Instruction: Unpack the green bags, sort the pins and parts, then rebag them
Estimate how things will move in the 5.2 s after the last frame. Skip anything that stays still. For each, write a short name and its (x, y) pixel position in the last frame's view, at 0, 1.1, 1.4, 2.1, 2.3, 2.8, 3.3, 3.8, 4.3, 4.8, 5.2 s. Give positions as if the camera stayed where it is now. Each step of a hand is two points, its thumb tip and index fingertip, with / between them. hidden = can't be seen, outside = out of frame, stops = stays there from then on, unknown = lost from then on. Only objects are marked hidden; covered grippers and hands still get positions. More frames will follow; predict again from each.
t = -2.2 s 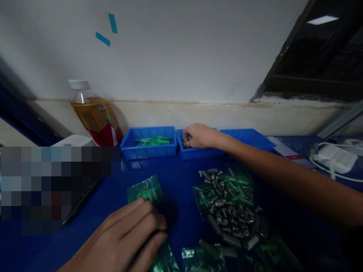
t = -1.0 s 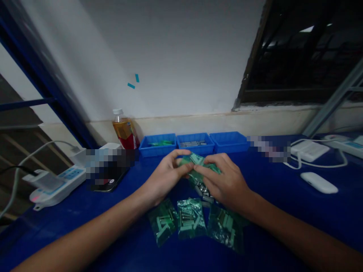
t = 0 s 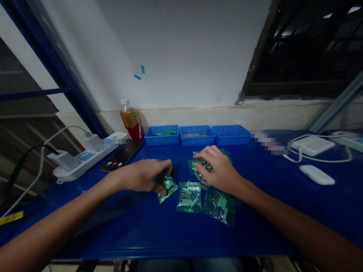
green plastic parts bag: (167, 187) (186, 159) (167, 117) (169, 131) (169, 131) (169, 131) (169, 131) hidden hidden hidden hidden
green plastic parts bag: (189, 196) (189, 196) (189, 196) (188, 182) (195, 169) (187, 156) (194, 155) (175, 133) (169, 130) hidden hidden
left hand: (166, 193)/(171, 177) (186, 160)/(185, 168) (164, 123)/(164, 120) (184, 160)/(184, 155) (188, 160)/(191, 163) (183, 158)/(183, 149) (188, 170)/(197, 163) (174, 135)/(174, 136) (166, 128)/(170, 126) (194, 164)/(199, 159) (190, 166)/(191, 153)
right hand: (196, 163)/(193, 159) (198, 172)/(186, 172) (197, 172)/(189, 170) (192, 189)/(182, 171) (197, 174)/(192, 160) (194, 173)/(187, 167) (197, 162)/(195, 164) (201, 167)/(188, 160) (200, 164)/(192, 159) (205, 161)/(201, 157) (198, 172)/(197, 169)

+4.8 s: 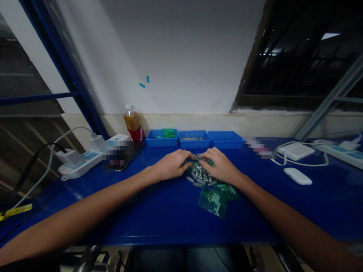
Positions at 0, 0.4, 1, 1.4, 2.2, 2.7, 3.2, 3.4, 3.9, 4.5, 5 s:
green plastic parts bag: (192, 164) (189, 163) (186, 152) (173, 155) (160, 133) hidden hidden hidden hidden hidden hidden
small metal pin: hidden hidden hidden hidden hidden hidden (190, 153) (189, 156) (188, 157) (187, 161) hidden
left hand: (191, 165)/(195, 161) (188, 167)/(189, 155) (181, 164)/(189, 158) (176, 152)/(174, 151) (157, 134)/(155, 131) (185, 153)/(189, 150) (191, 151)/(190, 158) (189, 152)/(188, 163) (187, 160)/(188, 161) (186, 157)/(186, 166) (190, 158)/(192, 154)
right hand: (201, 162)/(198, 159) (195, 172)/(194, 169) (189, 146)/(188, 151) (184, 165)/(178, 161) (193, 159)/(190, 157) (203, 150)/(202, 150) (191, 160)/(191, 153) (190, 159)/(190, 159) (189, 159)/(189, 161) (190, 163)/(191, 162) (216, 132)/(218, 132)

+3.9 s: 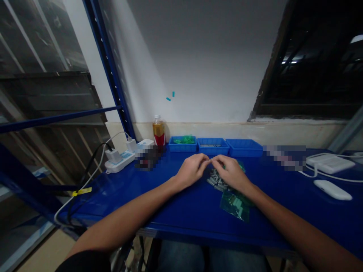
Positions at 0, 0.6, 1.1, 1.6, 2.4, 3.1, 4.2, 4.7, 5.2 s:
right hand: (212, 162)/(211, 164) (213, 165)/(213, 165) (235, 140)/(236, 140) (231, 142)/(233, 141) (216, 166)/(215, 165) unknown

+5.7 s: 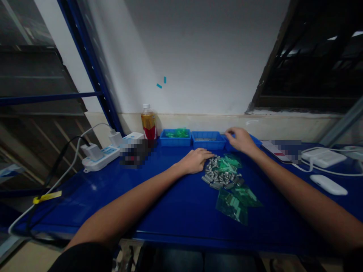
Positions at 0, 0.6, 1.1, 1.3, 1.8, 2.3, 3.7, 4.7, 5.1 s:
small metal pin: (223, 134) (205, 139) hidden hidden hidden hidden hidden hidden hidden
left hand: (206, 160)/(216, 156) (205, 159)/(208, 158) (205, 149)/(201, 154) (208, 153)/(204, 158) (206, 153)/(207, 155) (206, 153)/(207, 153) (206, 161)/(207, 160) (204, 160)/(208, 157) (202, 155)/(205, 151)
right hand: (224, 135)/(223, 136) (207, 138)/(207, 138) (207, 140)/(206, 140) (207, 159)/(207, 156) (210, 156)/(209, 156) (210, 155)/(209, 151) (237, 141)/(239, 143) (199, 136)/(202, 137) (204, 135)/(200, 135)

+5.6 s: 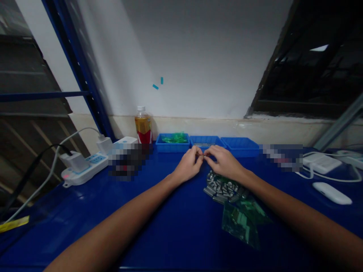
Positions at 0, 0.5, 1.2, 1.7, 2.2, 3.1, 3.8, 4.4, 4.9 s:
left hand: (203, 156)/(203, 156) (204, 170)/(214, 170) (205, 169)/(208, 169) (207, 156)/(205, 152) (210, 171)/(211, 170) (202, 164)/(209, 159) (208, 165)/(211, 157) (210, 173)/(213, 170) (205, 157)/(206, 155)
right hand: (206, 158)/(205, 158) (239, 143)/(240, 146) (231, 146)/(230, 149) (210, 161)/(209, 159) (236, 144)/(237, 146) (228, 151)/(229, 146) (212, 167)/(208, 164) (233, 144)/(235, 146) (223, 146)/(222, 145)

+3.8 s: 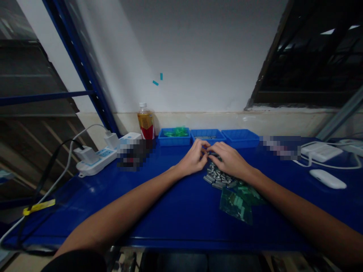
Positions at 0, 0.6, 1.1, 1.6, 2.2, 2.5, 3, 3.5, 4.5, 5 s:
left hand: (208, 156)/(209, 148) (209, 163)/(212, 161) (204, 149)/(206, 147) (213, 147)/(214, 154) (213, 156)/(208, 158) (209, 148)/(202, 156) (212, 156)/(209, 159) (212, 165)/(212, 165) (209, 159)/(210, 158) (212, 160)/(213, 155)
right hand: (211, 157)/(208, 155) (232, 136)/(234, 138) (221, 138)/(221, 137) (215, 151)/(212, 150) (228, 132)/(230, 136) (209, 158)/(211, 155) (219, 147)/(220, 148) (230, 136)/(233, 138) (214, 161)/(212, 158) (215, 156)/(215, 159)

